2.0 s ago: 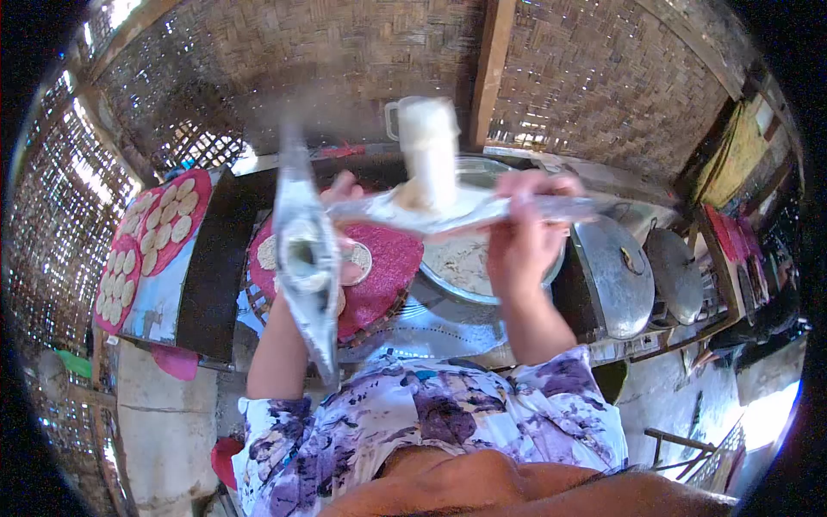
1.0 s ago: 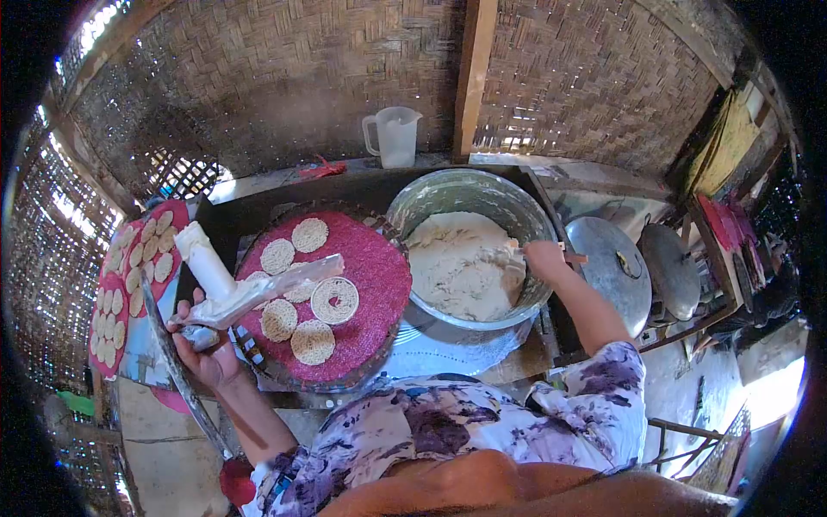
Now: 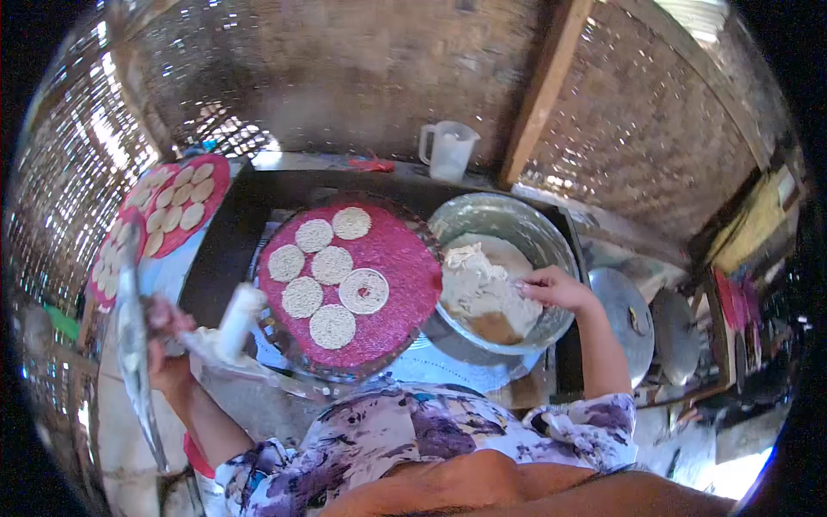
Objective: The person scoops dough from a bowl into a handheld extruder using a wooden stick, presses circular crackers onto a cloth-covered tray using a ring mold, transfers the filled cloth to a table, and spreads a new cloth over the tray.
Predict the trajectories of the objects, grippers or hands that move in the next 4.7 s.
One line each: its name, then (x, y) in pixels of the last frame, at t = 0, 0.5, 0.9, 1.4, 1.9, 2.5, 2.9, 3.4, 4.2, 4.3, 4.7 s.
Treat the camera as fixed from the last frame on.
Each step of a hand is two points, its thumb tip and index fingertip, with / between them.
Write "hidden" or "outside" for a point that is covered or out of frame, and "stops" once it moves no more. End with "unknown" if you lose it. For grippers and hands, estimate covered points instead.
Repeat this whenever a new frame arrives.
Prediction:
extruder barrel with wooden handles: (133, 336) (296, 337) (288, 319) (279, 324) (265, 319) (301, 312) (278, 310) (326, 257) (377, 262) (357, 251) (357, 254)
white plunger with wooden handles: (230, 349) (255, 372) (274, 389) (296, 406) (286, 380) (290, 375) (294, 369) (362, 309) (398, 305) (386, 306) (385, 305)
wooden dough stick: (514, 283) (390, 274) (380, 289) (384, 264) (372, 274) (349, 289) (384, 279) (404, 266) (448, 250) (436, 277) (449, 261)
left hand: (162, 333)/(159, 315) (304, 338)/(294, 297) (291, 314)/(284, 287) (290, 316)/(284, 287) (285, 321)/(281, 295) (307, 316)/(294, 277) (291, 305)/(290, 283) (307, 228)/(336, 218) (356, 229)/(375, 224) (341, 225)/(363, 220) (339, 221)/(365, 219)
right hand: (523, 290)/(520, 291) (399, 291)/(387, 267) (342, 329)/(314, 321) (379, 292)/(375, 277) (374, 302)/(364, 287) (348, 307)/(363, 291) (383, 304)/(360, 299) (411, 288)/(414, 279) (443, 265)/(453, 253) (439, 298)/(446, 286) (454, 279)/(462, 268)

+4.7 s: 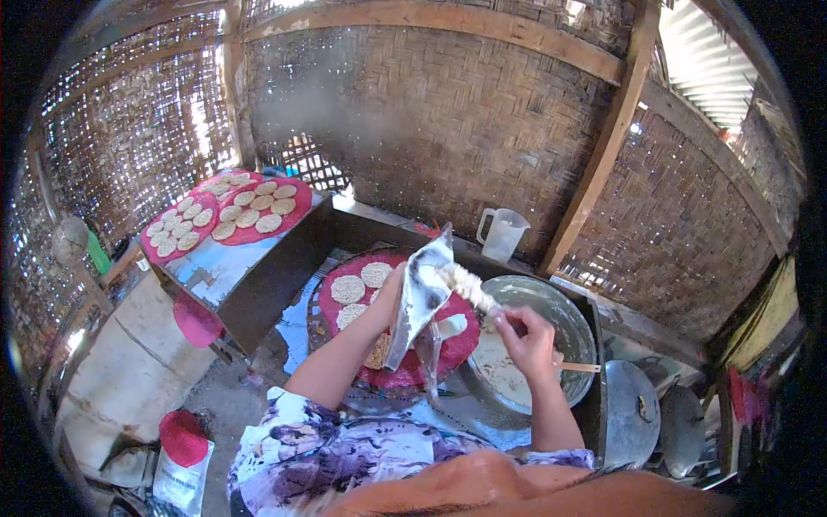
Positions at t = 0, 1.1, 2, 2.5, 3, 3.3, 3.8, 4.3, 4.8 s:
extruder barrel with wooden handles: (423, 290) (385, 301) (376, 315) (276, 369) (296, 365) (309, 362) (371, 313) (378, 305) (377, 306)
white plunger with wooden handles: (434, 336) (469, 308) (406, 292) (261, 324) (265, 337) (323, 324) (418, 291) (404, 282) (398, 283)
wooden dough stick: (494, 310) hidden hidden hidden (515, 390) stops
left hand: (415, 260)/(435, 264) (402, 336)/(408, 291) (399, 336)/(392, 308) (281, 332)/(281, 314) (287, 335)/(286, 317) (321, 348)/(315, 315) (316, 251)/(366, 196) (316, 229)/(350, 223) (323, 237)/(350, 234)
right hand: (498, 318)/(505, 313) (479, 316)/(476, 270) (402, 352)/(408, 294) (481, 312)/(480, 316) (465, 366)/(456, 369) (448, 393)/(443, 400) (459, 351)/(424, 349) (441, 312)/(432, 322) (434, 311)/(432, 330)

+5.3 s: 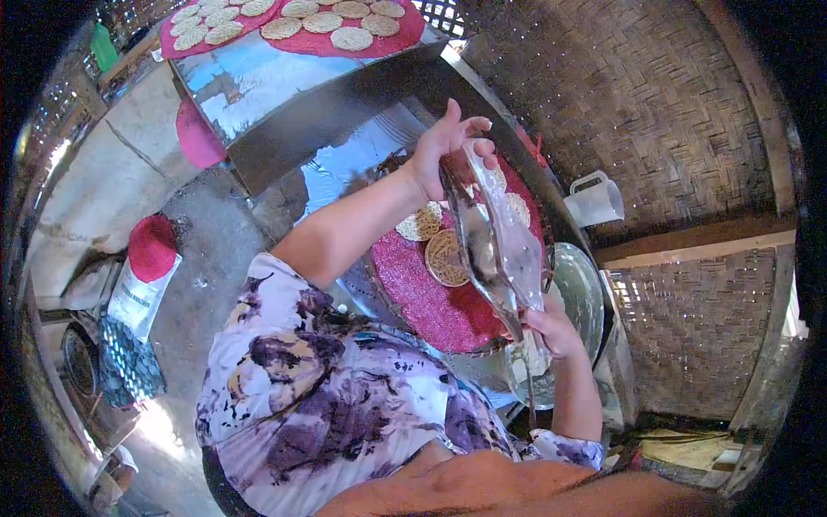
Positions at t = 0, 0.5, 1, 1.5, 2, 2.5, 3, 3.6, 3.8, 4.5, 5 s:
extruder barrel with wooden handles: (476, 252) (519, 238) (430, 241) (353, 244) (384, 254) (362, 237) (371, 249) (375, 248) (377, 248) (383, 248) (373, 262)
white plunger with wooden handles: (517, 248) (565, 237) (353, 207) (314, 204) (349, 218) (326, 213) (332, 219) (345, 220) (341, 217) (346, 224) (338, 225)
ring mold: (448, 257) (448, 257) (446, 253) (458, 256) (458, 257) (473, 269) (529, 273) (526, 291) (525, 291) (547, 313) (547, 313)
left hand: (444, 100)/(484, 125) (486, 233)/(527, 190) (354, 198)/(384, 192) (330, 185)/(354, 173) (368, 205)/(384, 199) (331, 188)/(344, 179) (343, 198)/(364, 185) (350, 201)/(371, 191) (346, 201)/(366, 190) (365, 210)/(385, 200) (357, 210)/(378, 200)
right hand: (528, 312)/(506, 303) (560, 330)/(543, 283) (486, 262)/(489, 263) (497, 262)/(496, 264) (483, 266)/(487, 269) (488, 271)/(495, 272) (527, 273)/(530, 279) (517, 285)/(519, 290) (511, 283)/(517, 288) (536, 305)/(534, 300) (506, 339)/(505, 333)

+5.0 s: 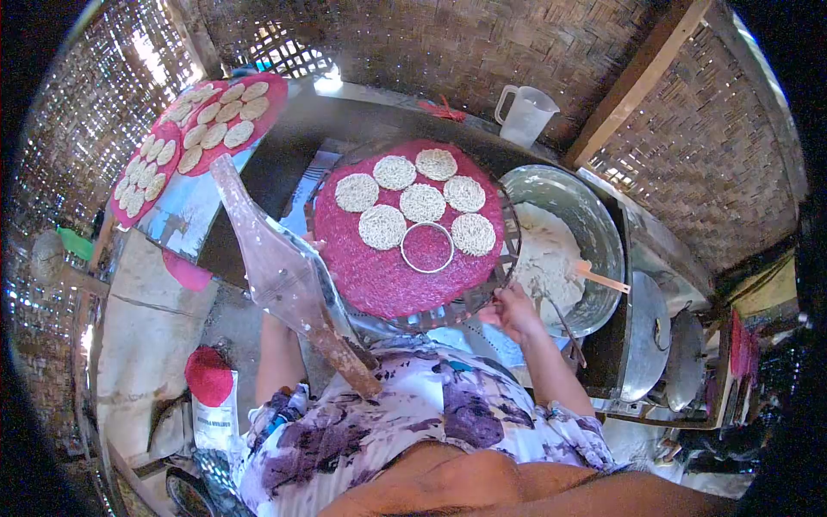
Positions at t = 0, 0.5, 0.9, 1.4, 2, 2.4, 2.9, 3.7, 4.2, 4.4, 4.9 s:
extruder barrel with wooden handles: (327, 287) (347, 283) (343, 289) (342, 289) (410, 221) (440, 243) (439, 239) (430, 222) (422, 245) (418, 233) (439, 227)
white plunger with wooden handles: (283, 274) (306, 269) (298, 273) (300, 272) (467, 212) (486, 216) (469, 213) (448, 200) (444, 229) (440, 218) (462, 205)
ring mold: (426, 247) (426, 247) (427, 248) (426, 246) (398, 256) stops
left hand: (285, 255)/(306, 239) (306, 247)/(327, 231) (295, 252)/(314, 236) (297, 253)/(310, 232) (410, 253)/(418, 205) (384, 120)/(431, 107) (354, 138)/(391, 146) (350, 125)/(379, 142) (340, 148)/(373, 169) (333, 140)/(367, 161) (337, 129)/(396, 134)
right hand: (496, 289)/(494, 283) (488, 293)/(494, 295) (456, 247)/(465, 253) (451, 245)/(462, 249) (499, 272)/(446, 272) (535, 234)/(484, 267) (507, 231)/(488, 260) (486, 226)/(487, 250) (479, 253)/(485, 280) (475, 246)/(481, 267) (502, 242)/(492, 241)

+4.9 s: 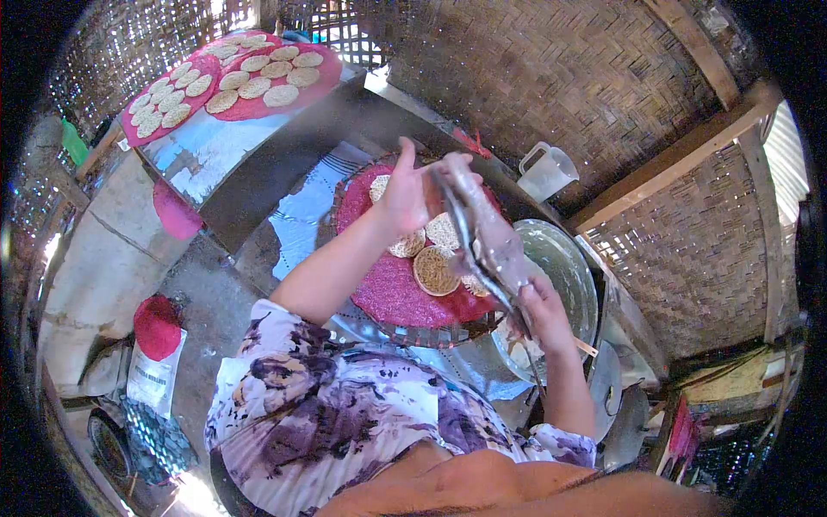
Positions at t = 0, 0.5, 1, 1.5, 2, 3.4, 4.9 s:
extruder barrel with wooden handles: (468, 256) (406, 253) (352, 252) (307, 250) (310, 259) (419, 275) (412, 252)
white plunger with wooden handles: (495, 243) (351, 225) (271, 234) (277, 233) (276, 239) (443, 262) (438, 248)
ring mold: (437, 271) (441, 271) (439, 269) (441, 269) (393, 285) stops
left hand: (411, 134)/(463, 161) (380, 230)/(376, 226) (290, 230)/(295, 220) (300, 231)/(301, 217) (299, 239)/(297, 220) (354, 144)/(402, 150) (395, 222)/(405, 232)
right hand: (522, 286)/(509, 282) (471, 263)/(476, 264) (464, 259)/(469, 260) (465, 259)/(472, 262) (426, 279)/(431, 280) (476, 281)/(460, 318) (459, 296)/(445, 301)

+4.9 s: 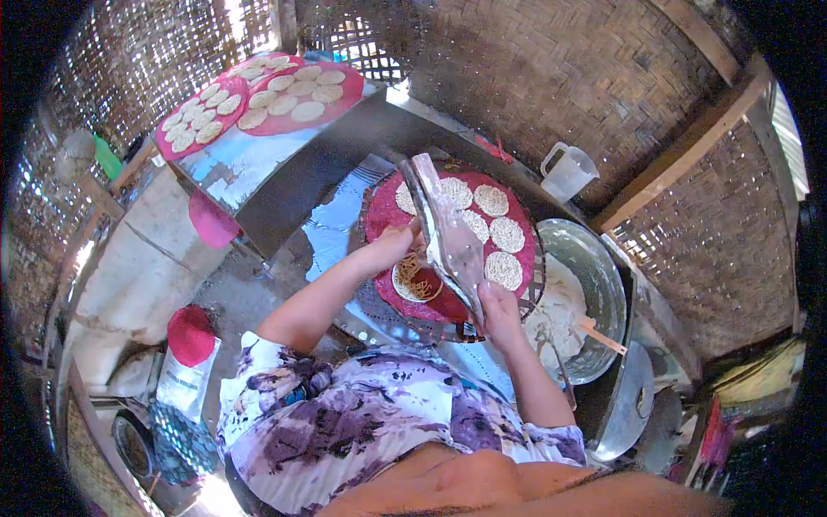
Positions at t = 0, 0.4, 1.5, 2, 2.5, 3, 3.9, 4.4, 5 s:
extruder barrel with wooden handles: (434, 248) (461, 255) (558, 323) (432, 201) (350, 210) (232, 235) (187, 233) (211, 218) (185, 253)
white plunger with wooden handles: (459, 243) (490, 249) (624, 385) (652, 346) (523, 227) (316, 174) (256, 180) (293, 174) (294, 268)
wooden dough stick: (561, 366) (561, 366) (561, 366) (561, 366) (557, 358) (552, 350) (569, 318) (543, 295) (583, 317)
left hand: (417, 221)/(428, 231) (432, 259)/(429, 254) (520, 315)/(532, 303) (462, 235)/(481, 208) (375, 197)/(373, 158) (237, 205)/(243, 184) (195, 213)/(196, 194) (222, 195)/(221, 176) (196, 244)/(191, 227)
right hand: (480, 287)/(467, 294) (507, 294)/(491, 308) (591, 364)/(630, 357) (705, 367)/(727, 369) (587, 324)/(633, 292) (561, 371)/(563, 365) (554, 291)/(554, 290) (546, 304)/(550, 305) (584, 336)/(588, 319)

